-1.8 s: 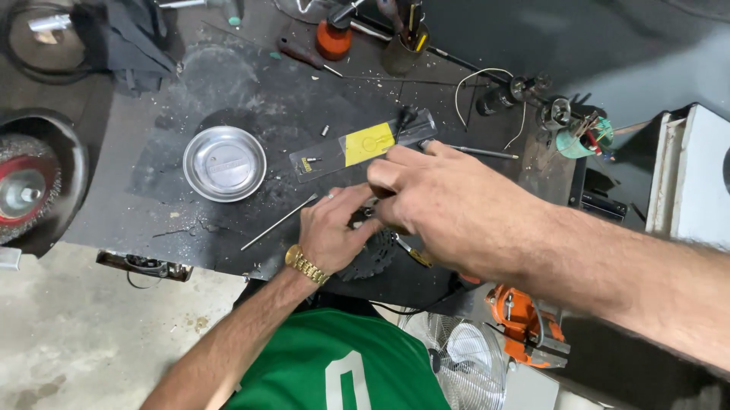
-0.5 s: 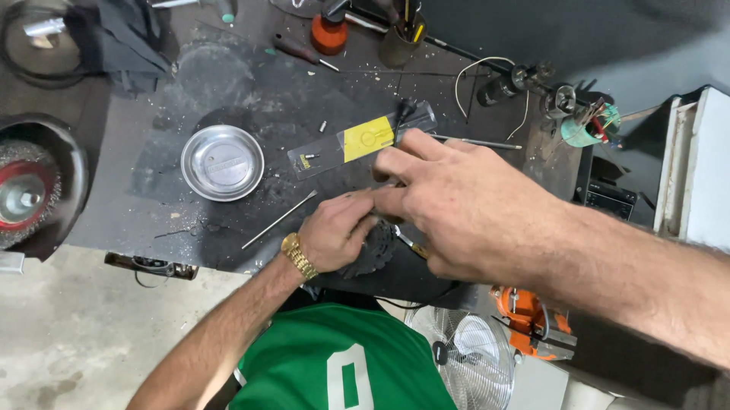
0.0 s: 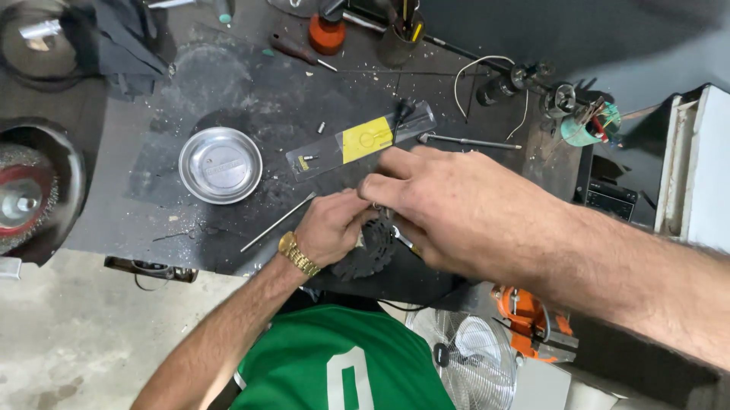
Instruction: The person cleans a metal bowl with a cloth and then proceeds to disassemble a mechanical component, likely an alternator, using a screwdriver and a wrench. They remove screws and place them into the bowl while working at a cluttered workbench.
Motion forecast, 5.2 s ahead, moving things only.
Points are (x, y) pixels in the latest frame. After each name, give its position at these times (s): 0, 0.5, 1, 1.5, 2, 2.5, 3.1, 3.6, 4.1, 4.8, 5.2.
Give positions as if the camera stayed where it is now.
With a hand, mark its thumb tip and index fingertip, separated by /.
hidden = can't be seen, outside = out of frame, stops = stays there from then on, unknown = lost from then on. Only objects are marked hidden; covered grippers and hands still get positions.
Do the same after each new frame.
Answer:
yellow and black screwdriver: hidden (460, 151) (497, 187) (495, 200) (490, 202) (499, 211) (520, 233) (520, 240) (518, 230) (509, 246) (496, 238)
left hand: (373, 209)/(377, 207) (331, 170)/(337, 164) (351, 197)/(355, 198) (372, 195)/(364, 205) (412, 192)/(374, 212) (435, 208)/(386, 225) (425, 228)/(404, 227) (392, 231)/(392, 216) (385, 225)/(392, 218) (250, 152)/(235, 150) (242, 174)/(240, 168)
right hand: (407, 226)/(383, 209) (482, 158)/(468, 141) (511, 200)/(524, 181) (512, 213)/(525, 197) (503, 215)/(515, 204) (508, 221)/(519, 213) (531, 244)/(539, 238) (531, 248)/(538, 239) (530, 243)/(539, 234) (530, 258)/(542, 248) (518, 248)/(535, 242)

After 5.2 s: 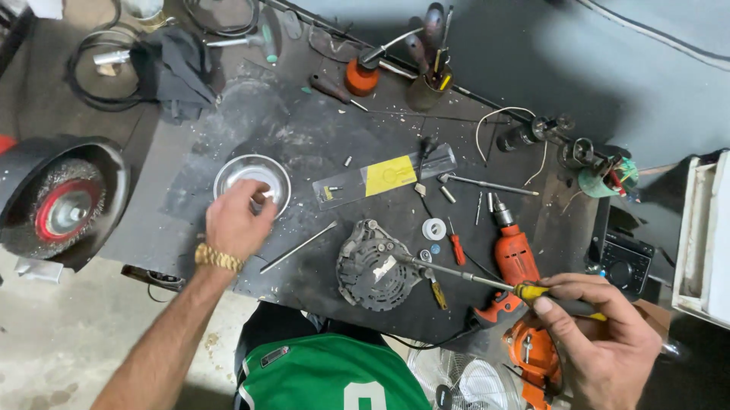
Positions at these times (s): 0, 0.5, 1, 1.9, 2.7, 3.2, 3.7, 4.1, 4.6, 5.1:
yellow and black screwdriver: (516, 289) (568, 312) (430, 281) (268, 153) (321, 165) (445, 273) (519, 316) (451, 334) (412, 336) (375, 317)
alternator: (376, 268) (380, 267) (381, 271) (302, 231) (313, 238) (385, 279) (395, 266) (392, 256) stops
black plastic alternator cover: (378, 274) (379, 272) (380, 277) (269, 211) (282, 221) (383, 283) (394, 271) (391, 261) stops
left hand: (275, 202)/(273, 196) (368, 298)/(351, 210) (375, 314)/(356, 226) (253, 229)/(285, 209) (248, 257)/(272, 210) (383, 318)/(354, 235) (398, 304)/(373, 233) (392, 304)/(354, 227) stops
right hand: (537, 301)/(554, 297) (616, 297)/(589, 284) (430, 268)/(407, 250) (232, 154)/(284, 170) (296, 175)/(334, 189) (424, 267)/(415, 260) (531, 307)/(497, 309) (493, 365)/(437, 346) (446, 365)/(428, 342) (391, 348)/(414, 373)

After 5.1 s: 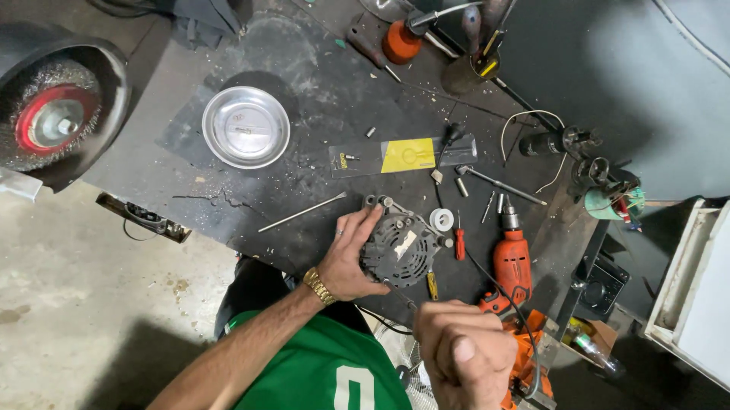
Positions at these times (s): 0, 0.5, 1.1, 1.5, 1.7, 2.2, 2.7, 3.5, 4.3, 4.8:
yellow and black screwdriver: (420, 312) (416, 343) (437, 320) hidden hidden hidden hidden hidden hidden hidden
alternator: (400, 245) (401, 250) (406, 252) (432, 275) (447, 281) (461, 286) hidden hidden hidden hidden
black plastic alternator cover: (398, 249) (396, 253) (397, 249) (404, 256) (409, 251) (417, 253) hidden hidden hidden hidden
left hand: (390, 292)/(377, 208) (393, 293)/(366, 206) (391, 285)/(367, 213) (399, 290)/(378, 225) (393, 289)/(381, 226) (401, 279)/(400, 228) (416, 308)/(415, 254) (384, 285)/(364, 283) (389, 290)/(396, 285) (381, 282)/(382, 284)
right hand: (448, 353)/(449, 377) (429, 366)/(418, 355) (418, 355)/(440, 295) (416, 349)/(446, 310) (442, 362)/(415, 344) (419, 340)/(411, 304) (442, 320)/(439, 326) (426, 331)/(426, 312) (430, 341)/(403, 320) (421, 343)/(399, 308)

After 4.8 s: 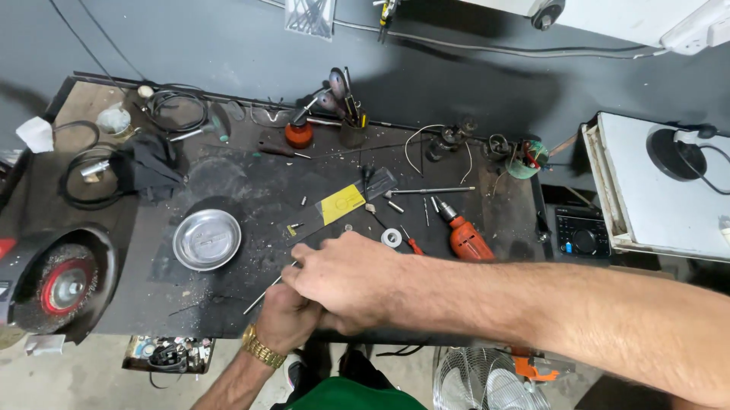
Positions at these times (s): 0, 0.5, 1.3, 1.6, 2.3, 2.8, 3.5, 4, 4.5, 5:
yellow and black screwdriver: hidden hidden hidden hidden hidden hidden (273, 255) (297, 258) (220, 269) (178, 299)
alternator: hidden hidden (337, 233) (337, 233) (337, 233) (337, 233) (342, 267) (352, 265) (355, 280) (355, 280)
black plastic alternator cover: hidden hidden hidden hidden hidden hidden (337, 271) (337, 264) (259, 222) (174, 238)
left hand: (323, 292)/(324, 292) (323, 287)/(322, 295) (339, 294)/(331, 289) (332, 297)/(327, 293) (325, 296)/(311, 278) (306, 275)/(298, 267) (277, 288)/(271, 287) (318, 291)/(310, 273) (252, 297)/(249, 290) (215, 326)/(212, 317)
right hand: (335, 306)/(310, 289) (302, 305)/(325, 276) (325, 293)/(332, 276) (352, 311)/(313, 275) (330, 304)/(302, 290) (329, 307)/(293, 282) (330, 305)/(342, 239) (326, 297)/(339, 233) (260, 259)/(248, 189) (165, 234)/(144, 218)

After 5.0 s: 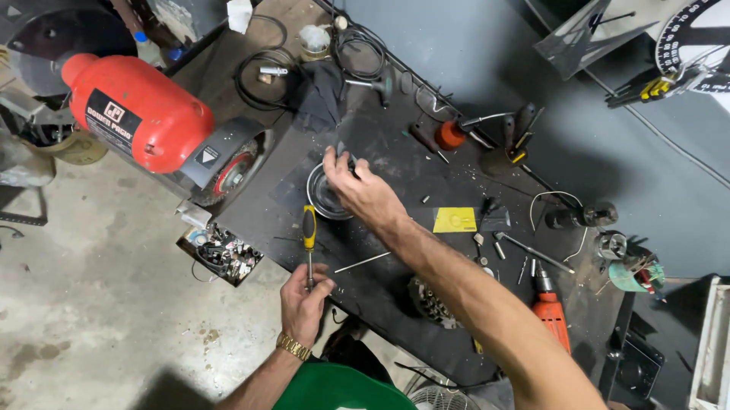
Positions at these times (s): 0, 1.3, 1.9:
yellow and black screwdriver: (309, 241) (344, 249) (407, 224)
black plastic alternator cover: (339, 188) (402, 166) (428, 167)
left hand: (331, 283)/(328, 273) (331, 276)/(332, 263) (404, 213)/(399, 209)
right hand: (340, 183)/(330, 159) (391, 186)/(421, 141) (304, 360)/(297, 355)

